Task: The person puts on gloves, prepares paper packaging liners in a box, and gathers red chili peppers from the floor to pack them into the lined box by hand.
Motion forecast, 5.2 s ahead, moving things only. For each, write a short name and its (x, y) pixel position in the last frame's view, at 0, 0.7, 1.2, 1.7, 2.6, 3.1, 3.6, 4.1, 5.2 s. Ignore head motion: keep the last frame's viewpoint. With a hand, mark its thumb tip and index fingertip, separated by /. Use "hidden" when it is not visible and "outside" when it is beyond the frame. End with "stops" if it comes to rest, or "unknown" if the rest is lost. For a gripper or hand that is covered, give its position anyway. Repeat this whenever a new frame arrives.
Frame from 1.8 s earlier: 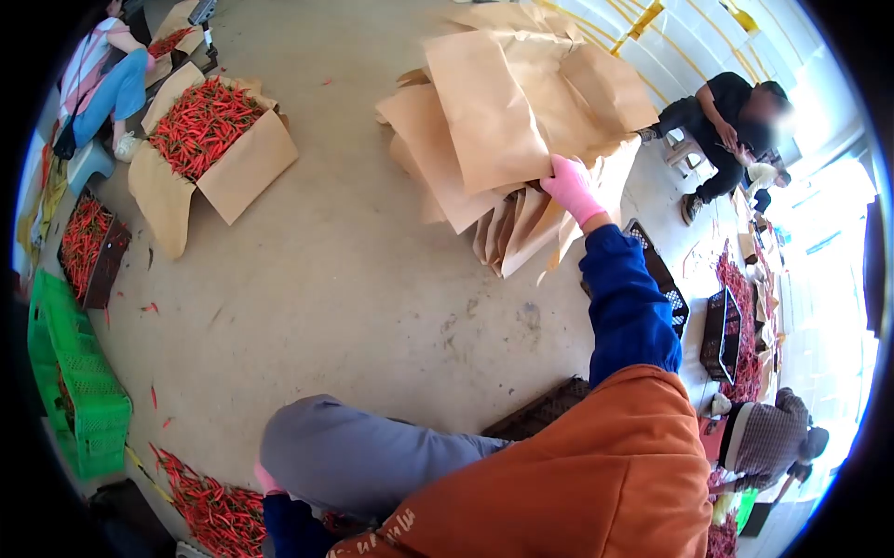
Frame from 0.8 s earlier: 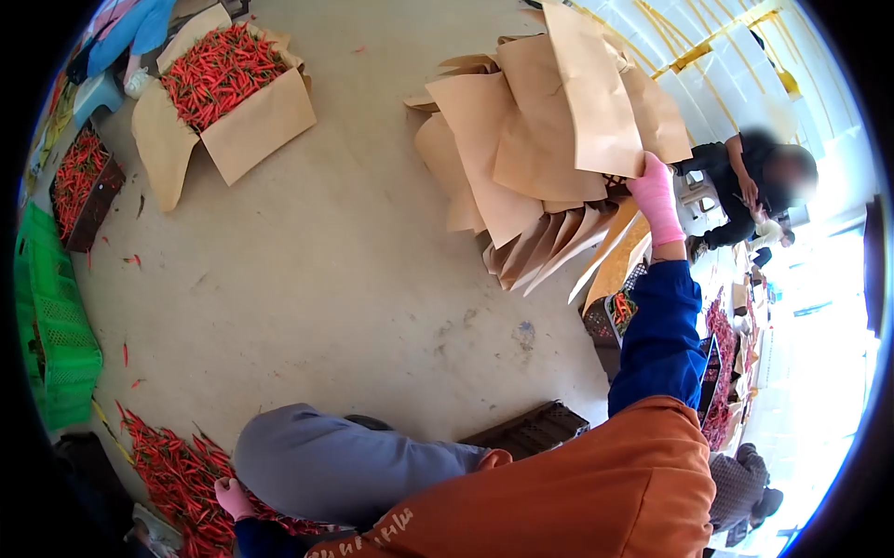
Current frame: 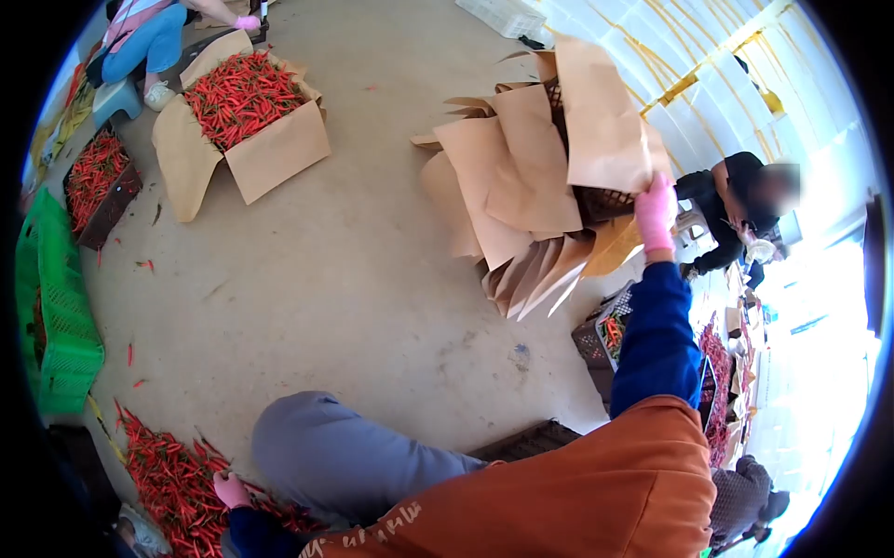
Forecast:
crate lined with brown paper: (609, 128) (595, 41) (158, 236) (169, 377) (215, 338) (182, 328) stops
bunch of red chili peppers: hidden hidden hidden hidden hidden hidden (233, 552) (225, 556) (172, 546)
left hand: (229, 474)/(228, 472) (206, 350)/(196, 341) unknown
right hand: (646, 191)/(650, 178) (747, 171)/(749, 122) (276, 235)/(239, 223) (244, 363)/(231, 365) (252, 272)/(239, 247) (144, 397)/(120, 369) (169, 480)/(172, 461) (180, 535)/(175, 504) (134, 525)/(138, 523)

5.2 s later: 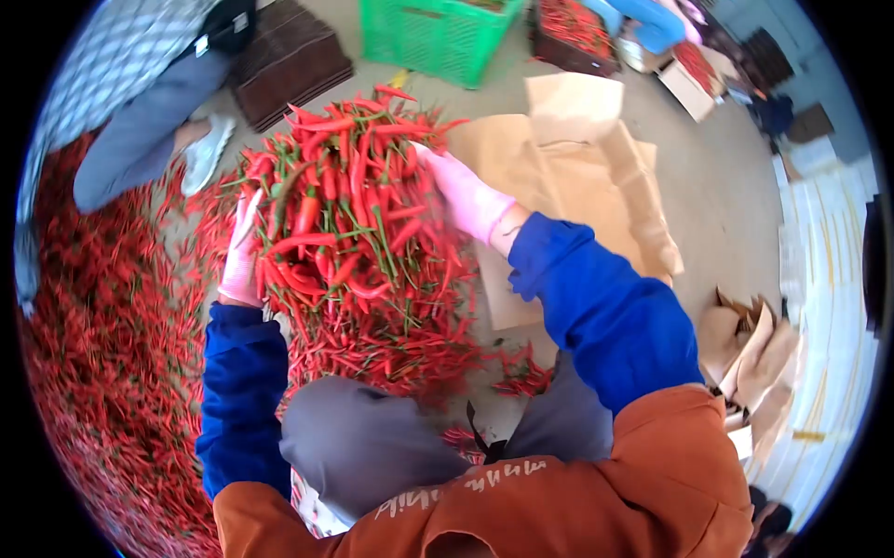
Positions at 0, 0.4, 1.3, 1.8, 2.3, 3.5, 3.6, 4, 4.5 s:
bunch of red chili peppers: (346, 206) (564, 152) (588, 173) (588, 173) (588, 173) (588, 173) (588, 173) hidden hidden
bunch of red chili peppers: hidden hidden hidden (285, 272) (284, 226) (413, 174) (496, 149) (622, 177) (599, 206)
left hand: (253, 208)/(269, 185) (566, 87)/(579, 82) (309, 159)/(294, 146) (185, 390)/(184, 414) (217, 213)/(201, 218) (371, 153)/(359, 134) (477, 118)/(454, 98) (622, 136)/(616, 118) (564, 158)/(566, 137)
right hand: (416, 147)/(400, 153) (651, 154)/(630, 149) (618, 233)/(620, 212) (407, 142)/(442, 137) (289, 176)/(322, 156) (479, 135)/(457, 120) (583, 133)/(551, 115) (668, 196)/(661, 188) (643, 243)/(645, 231)

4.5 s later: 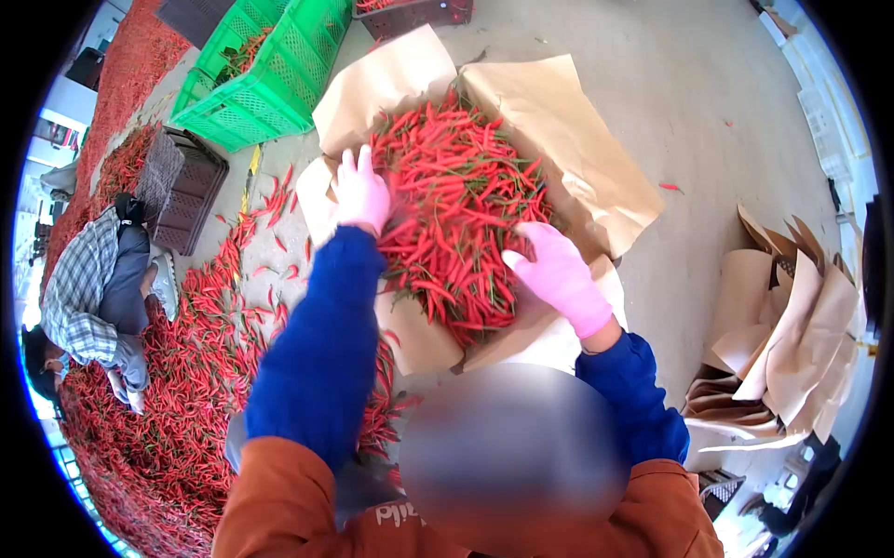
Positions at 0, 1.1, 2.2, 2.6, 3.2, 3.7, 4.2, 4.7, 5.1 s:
left hand: (375, 177)/(366, 151) (398, 194)/(397, 153) (517, 296)/(521, 259) (508, 299)/(515, 264) (417, 196)/(403, 161) (400, 202)/(397, 160) (403, 238)/(407, 198) (377, 308)/(380, 294) (246, 458)/(236, 456)
right hand: (503, 257)/(518, 227) (471, 308)/(454, 257) (548, 207)/(554, 204) (336, 81)/(359, 74) (449, 176)/(446, 148) (467, 200)/(455, 166) (529, 218)/(513, 198) (490, 271)/(474, 241) (299, 340)/(294, 295)

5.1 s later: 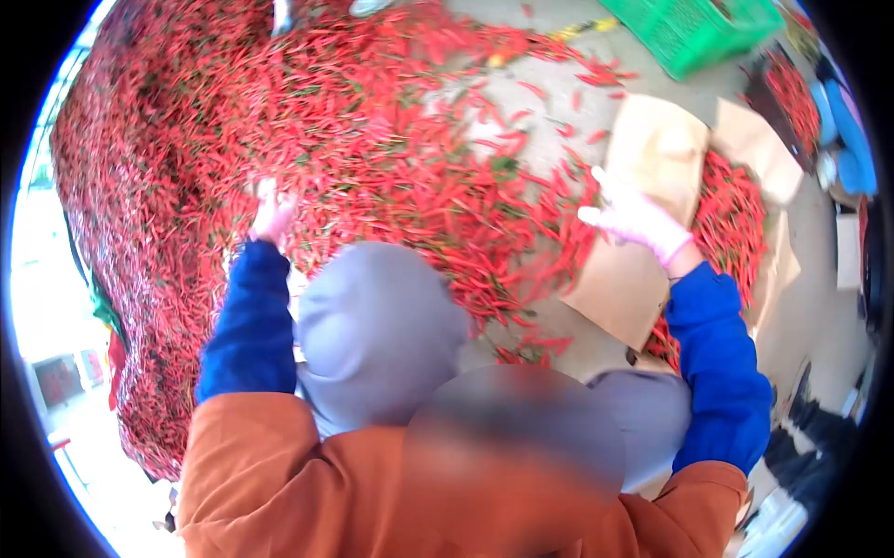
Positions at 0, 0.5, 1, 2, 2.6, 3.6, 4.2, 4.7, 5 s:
bunch of red chili peppers: (426, 216) (411, 187) (433, 131) (724, 279) (718, 261) stops
left hand: (294, 200)/(281, 187) (379, 193)/(355, 184) (417, 99)/(412, 89) (744, 229)/(760, 203) (717, 257)/(732, 226) (702, 236)/(716, 207) (724, 243)/(742, 230) (718, 213)/(716, 200) (681, 126)/(692, 108)
right hand: (591, 214)/(605, 173) (449, 176)/(492, 172) (461, 87)/(455, 96) (733, 337)/(739, 324) (744, 277)/(744, 277) (803, 284)/(799, 285) (764, 228)/(771, 211) (743, 224)/(754, 204) (742, 191)/(753, 171)

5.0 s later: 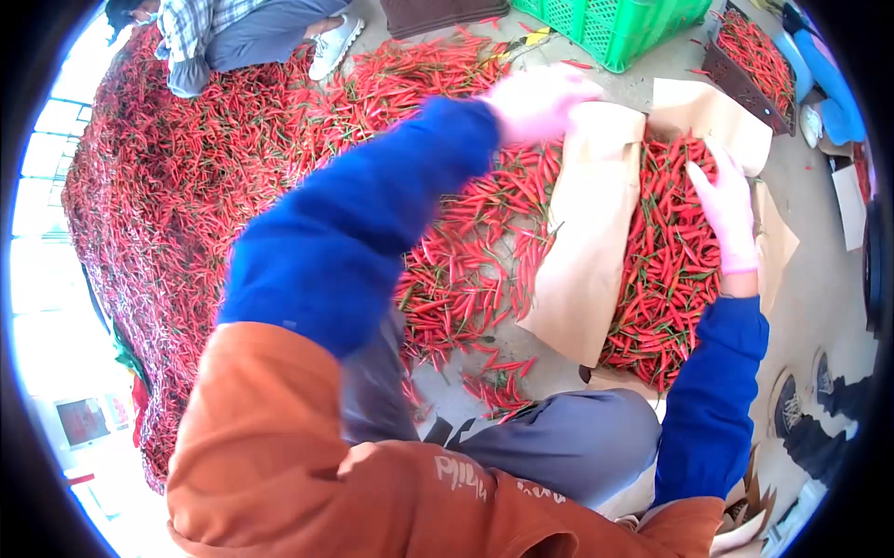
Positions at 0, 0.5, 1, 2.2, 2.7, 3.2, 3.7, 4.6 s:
bunch of red chili peppers: hidden (364, 170) (338, 183) (754, 296) stops
left hand: (578, 121)/(591, 97) (318, 157)/(306, 162) (351, 169)/(361, 163) (732, 207)/(727, 171) (707, 181)/(713, 150) (663, 357)/(691, 334) (669, 197)/(691, 180) (602, 386)/(619, 362)
right hand: (685, 172)/(697, 145) (472, 127)/(512, 128) (398, 157)/(419, 154) (731, 296)/(739, 280) (718, 381)/(737, 367) (714, 210)/(737, 190) (695, 314)/(712, 284) (647, 382)/(649, 376)

